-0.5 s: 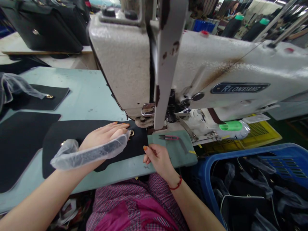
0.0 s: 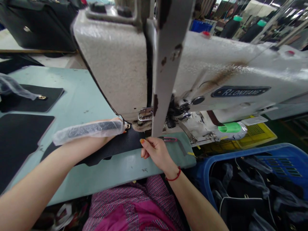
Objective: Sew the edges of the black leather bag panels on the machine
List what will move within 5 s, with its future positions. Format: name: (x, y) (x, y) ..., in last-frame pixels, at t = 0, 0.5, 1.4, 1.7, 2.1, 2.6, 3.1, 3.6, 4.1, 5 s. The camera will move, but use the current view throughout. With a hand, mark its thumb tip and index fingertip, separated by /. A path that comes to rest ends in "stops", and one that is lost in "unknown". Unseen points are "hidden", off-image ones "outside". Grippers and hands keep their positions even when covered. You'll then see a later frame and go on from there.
black leather bag panel with plastic-wrapped handle: (99, 145) (107, 141) (107, 144) (109, 143) (106, 143) (107, 143) (106, 144) (104, 146) stops
right hand: (141, 139)/(143, 153) (139, 131)/(143, 147) (144, 133)/(142, 144) (142, 134)/(143, 142) (144, 134)/(144, 144) (147, 137)/(143, 145) (144, 139)/(142, 144) (220, 123)/(198, 107) (196, 117)/(198, 125) (225, 104)/(212, 108)

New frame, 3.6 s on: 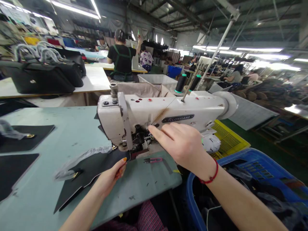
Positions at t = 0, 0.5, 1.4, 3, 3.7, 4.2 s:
right hand: (159, 135)/(151, 129) (151, 134)/(156, 139) (166, 125)/(165, 128) (204, 75)/(199, 50) outside/(228, 27) unknown

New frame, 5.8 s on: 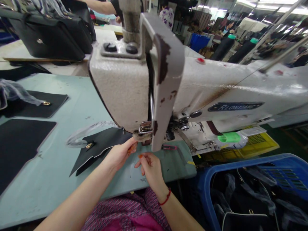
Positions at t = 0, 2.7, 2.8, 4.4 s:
black leather bag panel with plastic-wrapped handle: (102, 146) (136, 175) (138, 184) (135, 185)
left hand: (140, 138)/(131, 147) (121, 167)/(117, 151) unknown
right hand: (141, 157)/(139, 158) (147, 174)/(151, 183) (146, 176)/(146, 184) (145, 164)/(147, 177)

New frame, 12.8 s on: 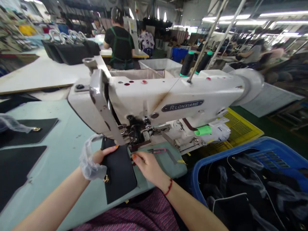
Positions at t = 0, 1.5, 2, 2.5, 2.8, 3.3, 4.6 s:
black leather bag panel with plastic-wrapped handle: (117, 166) (117, 159) (116, 156) (117, 153) (117, 154) (120, 157) (119, 152)
right hand: (132, 156)/(132, 164) (125, 151)/(131, 162) (124, 148)/(132, 159) (125, 148)/(130, 160) (129, 149)/(131, 159) (135, 144)/(141, 150) (131, 147)/(134, 158)

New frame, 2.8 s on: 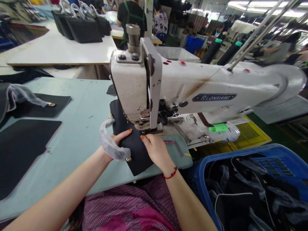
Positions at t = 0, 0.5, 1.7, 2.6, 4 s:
black leather bag panel with plastic-wrapped handle: (130, 139) (134, 142) (133, 138) (128, 145) (128, 144)
left hand: (133, 132)/(133, 128) (139, 139)/(135, 134) unknown
right hand: (142, 136)/(144, 146) (149, 132)/(154, 139) (145, 135)/(147, 145) (144, 147)/(137, 155) (153, 152)/(148, 157)

